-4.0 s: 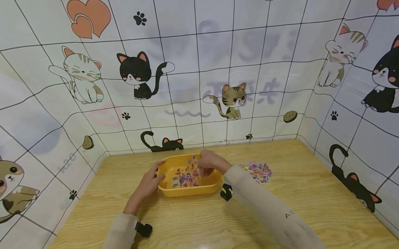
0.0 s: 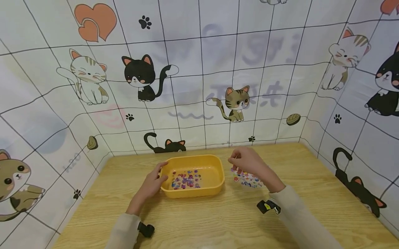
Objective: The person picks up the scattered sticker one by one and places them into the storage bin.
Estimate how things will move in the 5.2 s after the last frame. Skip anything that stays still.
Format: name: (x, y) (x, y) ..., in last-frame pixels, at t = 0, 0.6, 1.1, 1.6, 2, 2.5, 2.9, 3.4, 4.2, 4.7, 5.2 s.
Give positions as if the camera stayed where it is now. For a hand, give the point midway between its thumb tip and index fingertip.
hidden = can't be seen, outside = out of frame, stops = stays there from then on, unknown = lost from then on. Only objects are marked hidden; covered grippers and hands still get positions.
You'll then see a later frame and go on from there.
right hand: (232, 162) (247, 164) (254, 164) (271, 166) (273, 171) (273, 177) (277, 179) (278, 176) (275, 177) (276, 174) (276, 171)

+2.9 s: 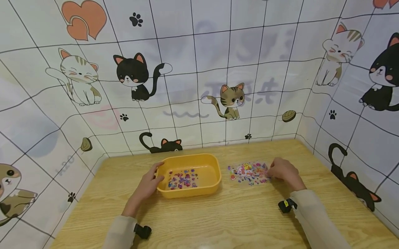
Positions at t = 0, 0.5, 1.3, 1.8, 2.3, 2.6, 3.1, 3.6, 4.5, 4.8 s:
clear sticker sheet with colorful pony stickers: (254, 171) (254, 171) (253, 171) (254, 169) (255, 166) (255, 164) (257, 162) (256, 159) (254, 157) (253, 155)
right hand: (273, 176) (274, 173) (272, 174) (272, 172) (272, 169) (272, 167) (271, 162) (269, 157) (269, 153) (269, 151)

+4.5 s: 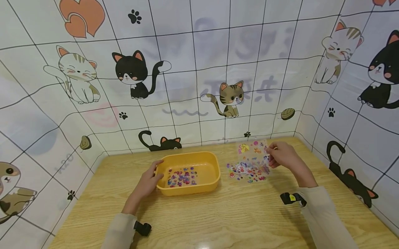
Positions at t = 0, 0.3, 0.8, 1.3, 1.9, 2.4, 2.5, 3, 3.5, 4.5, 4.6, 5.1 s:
clear sticker sheet with colorful pony stickers: (253, 155) (252, 153) (248, 151) (240, 149) (225, 147) (217, 144) (215, 144) (211, 143) (199, 146) (185, 165) (184, 165) (183, 171)
right hand: (268, 151) (268, 149) (264, 146) (256, 145) (240, 143) (231, 139) (229, 139) (219, 138) (206, 141) (188, 160) (186, 160) (192, 166)

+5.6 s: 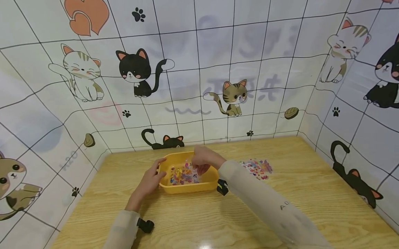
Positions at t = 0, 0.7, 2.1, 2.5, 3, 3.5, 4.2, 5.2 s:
right hand: (198, 167) (200, 165) (201, 169) (203, 168) (206, 162) (234, 157) (259, 164) (262, 169)

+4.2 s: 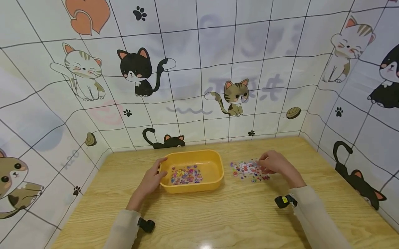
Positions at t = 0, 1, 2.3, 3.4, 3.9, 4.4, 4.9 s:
clear sticker sheet with small pink and purple stickers: (254, 172) (253, 170) (253, 166) (257, 165) (262, 161) (257, 156) (254, 153)
right hand: (260, 164) (263, 169) (266, 171) (271, 169) (273, 163) (271, 157) (270, 153)

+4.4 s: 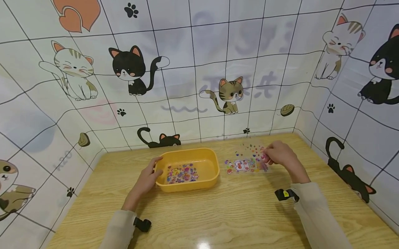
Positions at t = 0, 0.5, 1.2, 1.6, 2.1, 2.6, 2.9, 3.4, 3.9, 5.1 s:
clear sticker sheet with small pink and purple stickers: (251, 154) (248, 150) (245, 148) (243, 148) (239, 148) (227, 147) (221, 148) (209, 150) (199, 153) (187, 165)
right hand: (266, 154) (264, 150) (260, 147) (259, 146) (256, 147) (244, 147) (237, 144) (222, 145) (211, 148) (196, 156)

